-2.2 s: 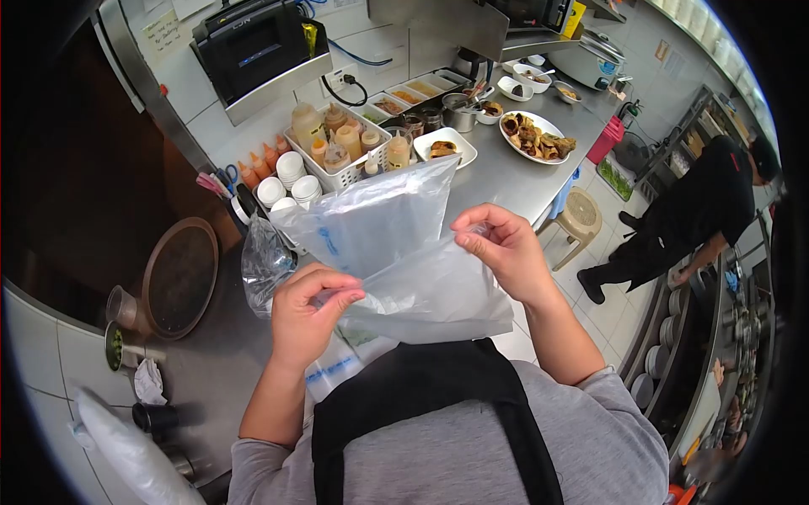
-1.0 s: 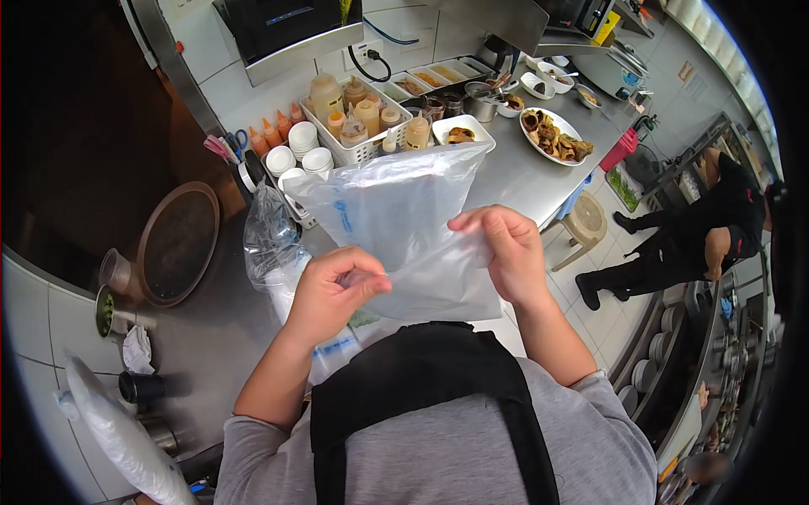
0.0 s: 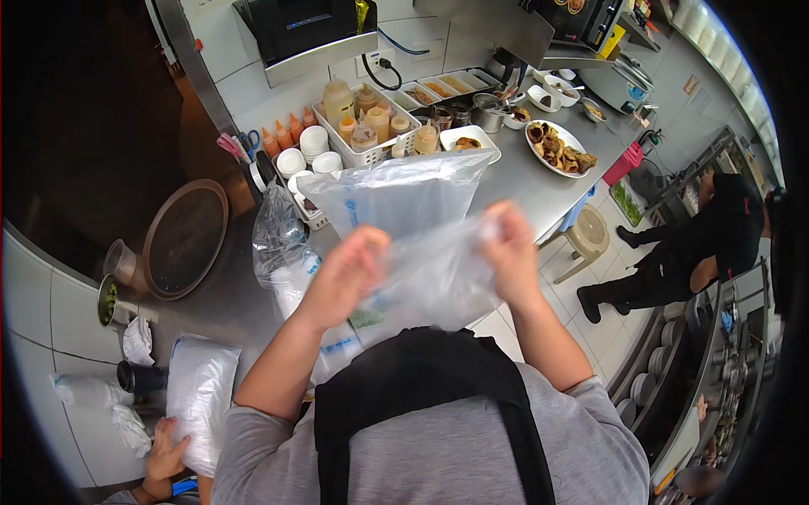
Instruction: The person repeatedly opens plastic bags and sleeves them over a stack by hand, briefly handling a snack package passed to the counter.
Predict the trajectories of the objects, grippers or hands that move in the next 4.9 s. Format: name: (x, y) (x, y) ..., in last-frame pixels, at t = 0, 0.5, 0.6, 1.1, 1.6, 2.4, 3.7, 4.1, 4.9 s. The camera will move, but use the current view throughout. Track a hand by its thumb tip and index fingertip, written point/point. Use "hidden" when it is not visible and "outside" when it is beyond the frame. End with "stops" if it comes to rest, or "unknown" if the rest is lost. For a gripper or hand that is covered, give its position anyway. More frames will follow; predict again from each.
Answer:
clear plastic bag with blue print: (434, 275) (430, 294) (435, 290) (436, 273) (416, 257) (390, 213) (395, 224) (399, 218) (402, 219)
left hand: (379, 258)/(383, 255) (337, 264)/(371, 240) (394, 304)/(401, 279) (403, 314)/(407, 284) (389, 281)/(382, 234) (353, 240)/(354, 229) (356, 272)/(360, 258) (357, 243)/(365, 237) (360, 228)/(366, 223)
right hand: (474, 230)/(481, 218) (463, 229)/(462, 224) (475, 221)/(469, 208) (493, 209)/(476, 203) (475, 222)/(484, 213) (435, 195)/(426, 191) (442, 244)/(441, 236) (427, 226)/(423, 229) (437, 242)/(438, 237)

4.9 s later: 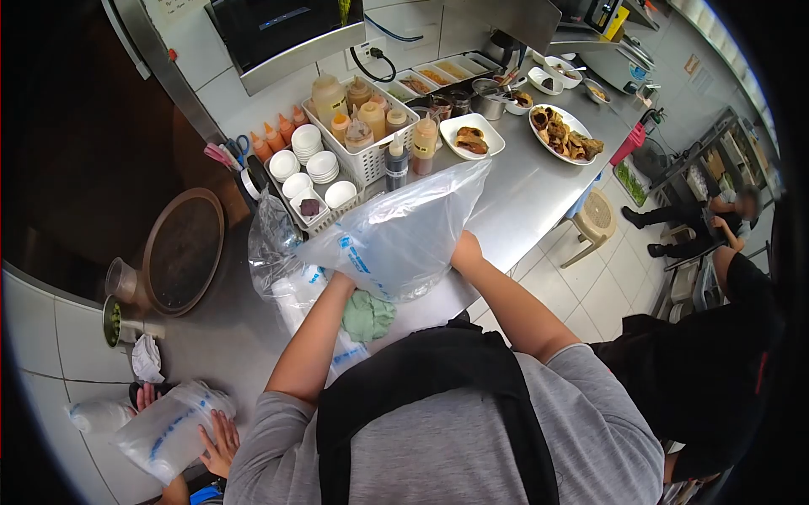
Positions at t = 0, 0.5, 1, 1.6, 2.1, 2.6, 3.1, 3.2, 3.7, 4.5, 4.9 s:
clear plastic bag with blue print: (404, 234) (404, 240) (408, 241) (390, 216) stops
clear plastic bag with blue print: hidden hidden hidden hidden (329, 352) (371, 322) (399, 316) (408, 326) (399, 300) (392, 308) (367, 318)
green cloth: (368, 316) (368, 316) (368, 316) (381, 323) (386, 337) stops
left hand: (360, 233)/(367, 227) (392, 249)/(336, 194) (396, 291)/(377, 262) (380, 333)/(383, 326) (316, 330)/(318, 327) (338, 320)/(314, 294) (349, 284)/(338, 282) (350, 286)/(337, 280) (375, 293)/(368, 288) (350, 305)/(350, 275) (292, 260)/(321, 255)
right hand: (442, 241)/(443, 236) (443, 210)/(445, 150) (440, 275)/(441, 243) (390, 325)/(380, 304) (350, 330)/(330, 286) (371, 293)/(373, 275) (400, 269)/(409, 268) (398, 256)/(410, 258) (412, 295)/(414, 265) (425, 261)/(422, 244) (425, 308)/(411, 296)

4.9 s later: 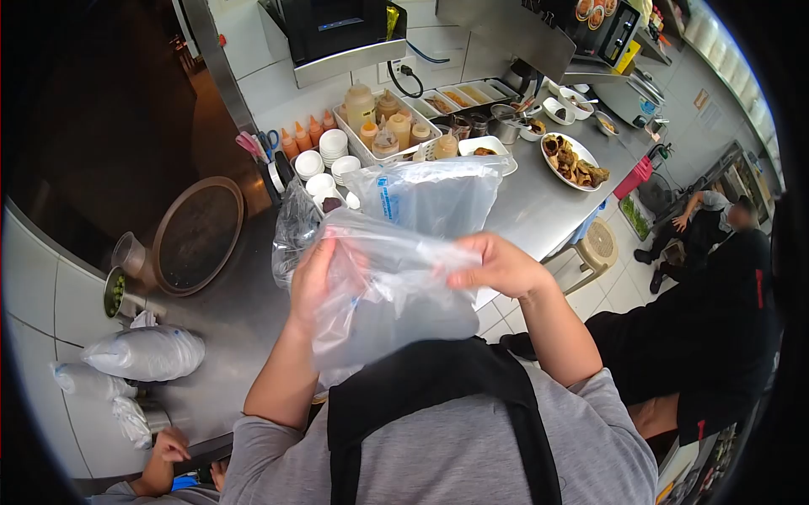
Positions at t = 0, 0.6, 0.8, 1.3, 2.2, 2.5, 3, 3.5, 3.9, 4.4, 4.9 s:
clear plastic bag with blue print: (392, 290) (443, 264) (415, 269) (420, 270) (432, 189) (431, 205) (428, 223) (426, 232) (432, 235) (440, 219) (440, 196)
green cloth: (403, 318) (403, 318) (403, 318) (403, 318) (403, 318) (403, 318) (403, 318) (403, 318) (403, 318) (415, 304) (434, 303)
left hand: (328, 231)/(355, 231) (357, 290)/(383, 262) (350, 265)/(371, 255) (385, 279)/(381, 235) (375, 196)/(384, 169) (384, 221)/(391, 207) (386, 266)/(386, 256) (393, 274)/(384, 260) (408, 285)/(380, 252) (401, 325)/(386, 307) (327, 317)/(322, 318)
right hand: (446, 283)/(434, 273) (498, 204)/(476, 185) (486, 222)/(454, 217) (481, 231)/(470, 209) (474, 200)/(461, 159) (455, 239)/(451, 219) (441, 272)/(436, 247) (440, 274)/(456, 243) (450, 274)/(460, 240) (443, 273)/(459, 254) (431, 335)/(415, 323)

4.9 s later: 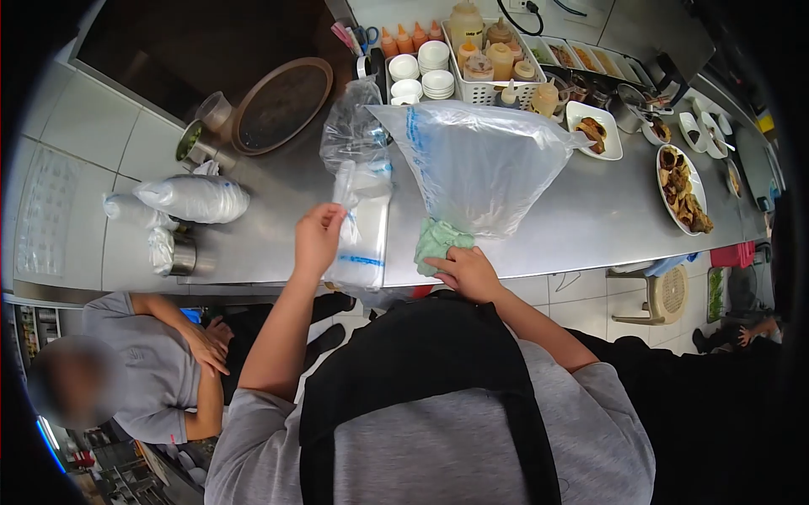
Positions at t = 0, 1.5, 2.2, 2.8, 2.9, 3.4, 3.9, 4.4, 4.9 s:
clear plastic bag with blue print: (358, 221) (379, 270) (407, 267) (412, 284) (461, 248) (448, 218) (402, 247) (411, 211) (415, 214)
left hand: (343, 213)/(339, 211) (358, 155)/(364, 157) (356, 149)/(380, 165) (329, 184)/(337, 210) (390, 235)/(390, 215) (371, 195)/(410, 170) (335, 151)/(372, 156) (379, 173)/(398, 170) (378, 183)/(399, 162)
right hand: (441, 277)/(431, 257) (408, 169)/(404, 159) (424, 166)/(428, 180) (434, 216)/(421, 203) (473, 175)/(461, 158) (508, 173)/(506, 156) (468, 202)/(471, 196) (443, 233)/(443, 220) (461, 226)/(464, 220)

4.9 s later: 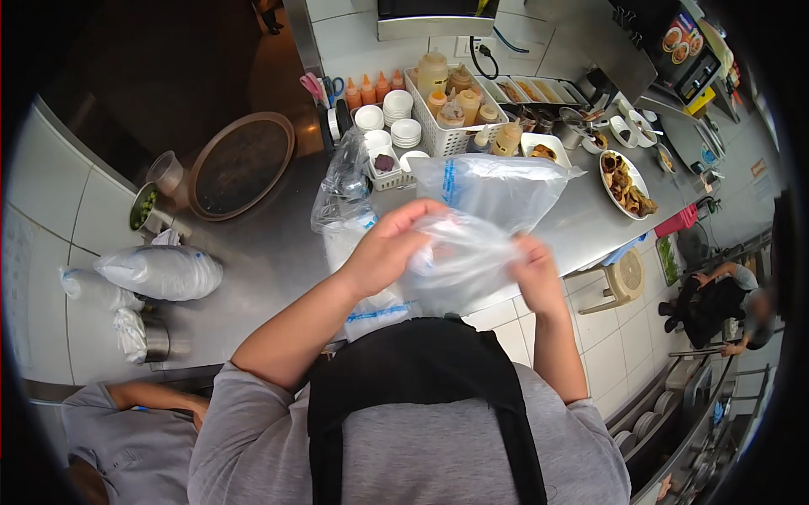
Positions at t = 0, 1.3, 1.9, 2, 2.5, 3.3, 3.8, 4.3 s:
clear plastic bag with blue print: (461, 259) (495, 186) (488, 201) (488, 203) (488, 213) (494, 208) (498, 203) (504, 199)
left hand: (439, 235)/(451, 214) (443, 184)/(451, 183) (425, 211)/(433, 209) (430, 231)/(433, 230) (420, 250)/(421, 241) (419, 225)/(421, 222) (448, 261)/(435, 224) (411, 301)/(420, 286)
right hand: (494, 262)/(491, 257) (548, 200)/(531, 163) (526, 211)/(509, 199) (519, 225)/(503, 216) (499, 259)/(493, 240) (495, 272)/(495, 241) (474, 261)/(497, 231) (441, 305)/(445, 286)

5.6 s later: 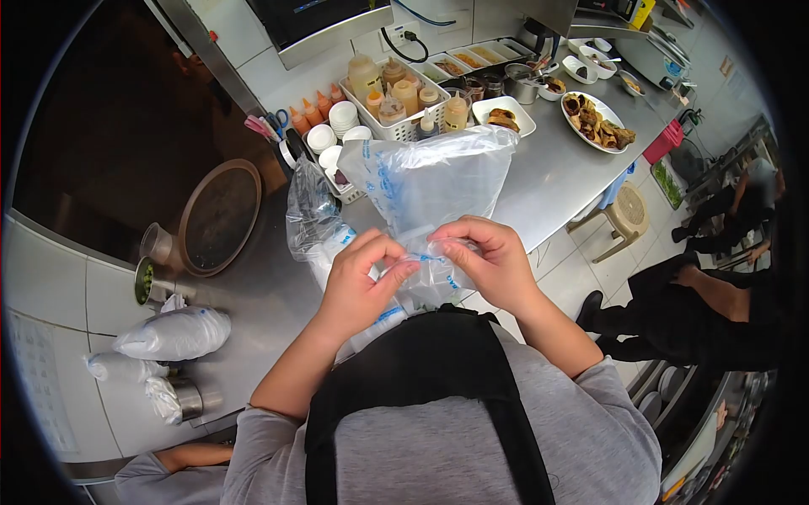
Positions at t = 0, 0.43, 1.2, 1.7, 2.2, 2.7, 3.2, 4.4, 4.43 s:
clear plastic bag with blue print: (427, 271) (431, 270) (467, 283) (493, 270) (478, 257) (450, 266) (456, 263) (437, 193) (437, 196)
left hand: (409, 271)/(401, 252) (424, 251)/(412, 219) (433, 293)/(431, 286) (444, 282)/(448, 264) (429, 260)/(435, 247) (402, 249)/(414, 247) (418, 265)/(423, 248) (381, 207)/(400, 212) (383, 213)/(400, 216)
right hand: (441, 244)/(436, 240) (447, 230)/(445, 230) (517, 193)/(507, 208) (526, 220)/(515, 206) (530, 211)/(514, 210) (515, 225)/(491, 226) (501, 246)/(497, 229) (495, 164)/(473, 174) (492, 170)/(473, 178)

